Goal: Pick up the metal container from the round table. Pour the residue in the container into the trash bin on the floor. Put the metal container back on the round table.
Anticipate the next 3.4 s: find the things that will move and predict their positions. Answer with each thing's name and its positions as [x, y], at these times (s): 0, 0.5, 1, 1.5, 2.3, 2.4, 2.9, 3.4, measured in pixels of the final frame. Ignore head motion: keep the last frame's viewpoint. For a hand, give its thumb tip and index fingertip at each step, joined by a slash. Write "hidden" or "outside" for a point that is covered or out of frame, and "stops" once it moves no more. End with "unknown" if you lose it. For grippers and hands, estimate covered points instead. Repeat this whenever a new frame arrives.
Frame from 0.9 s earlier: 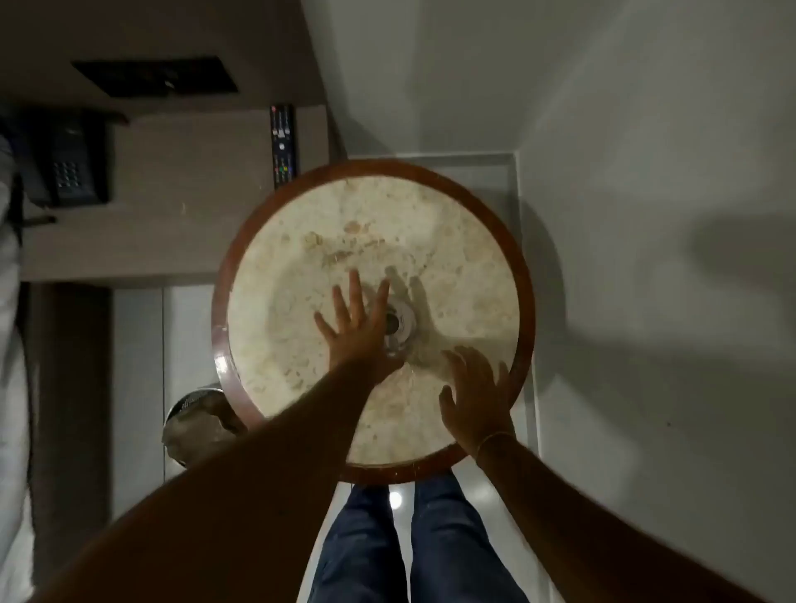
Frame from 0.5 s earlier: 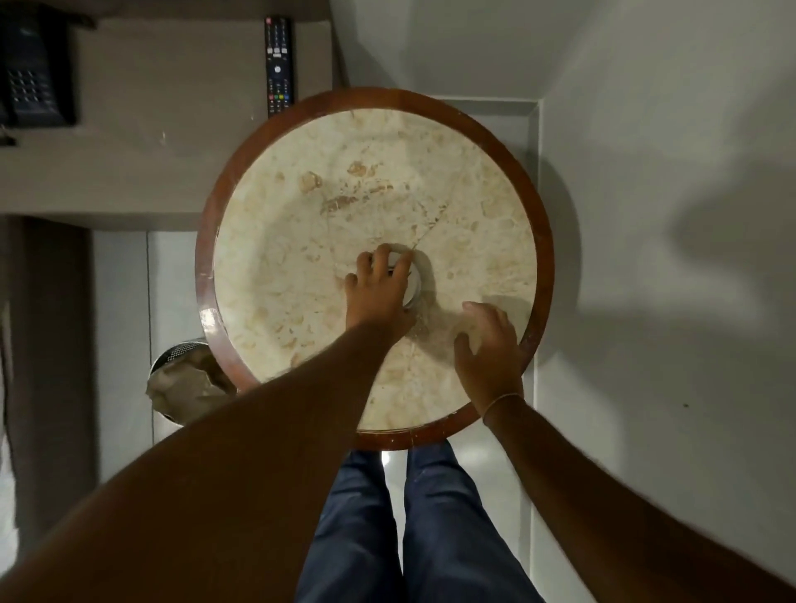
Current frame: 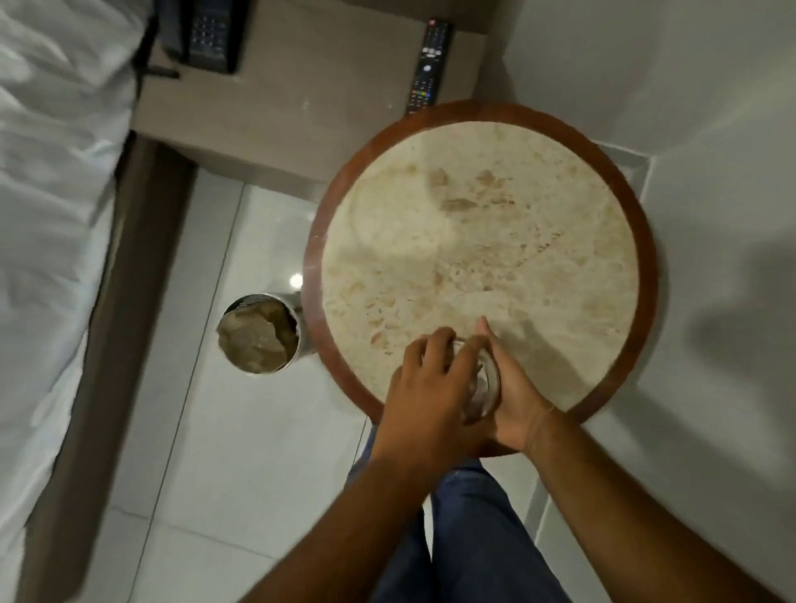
round metal container base: [474, 380] [328, 397] [207, 353] [192, 356] [205, 348] [212, 359] [339, 366] [479, 309]
ring-shaped metal lid: [465, 379] [223, 451] [171, 519] [163, 551] [172, 502] [170, 481] [300, 375] [474, 306]
left hand: [492, 415]/[477, 332] [277, 453]/[209, 408] [196, 507]/[153, 490] [182, 535]/[146, 531] [200, 492]/[154, 476] [200, 474]/[149, 458] [337, 402]/[291, 325] [503, 342]/[486, 270]
right hand: [479, 319]/[428, 345] [315, 361]/[297, 379] [181, 368]/[201, 339] [171, 374]/[185, 330] [183, 357]/[209, 331] [187, 339]/[210, 345] [330, 338]/[317, 350] [547, 331]/[517, 335]

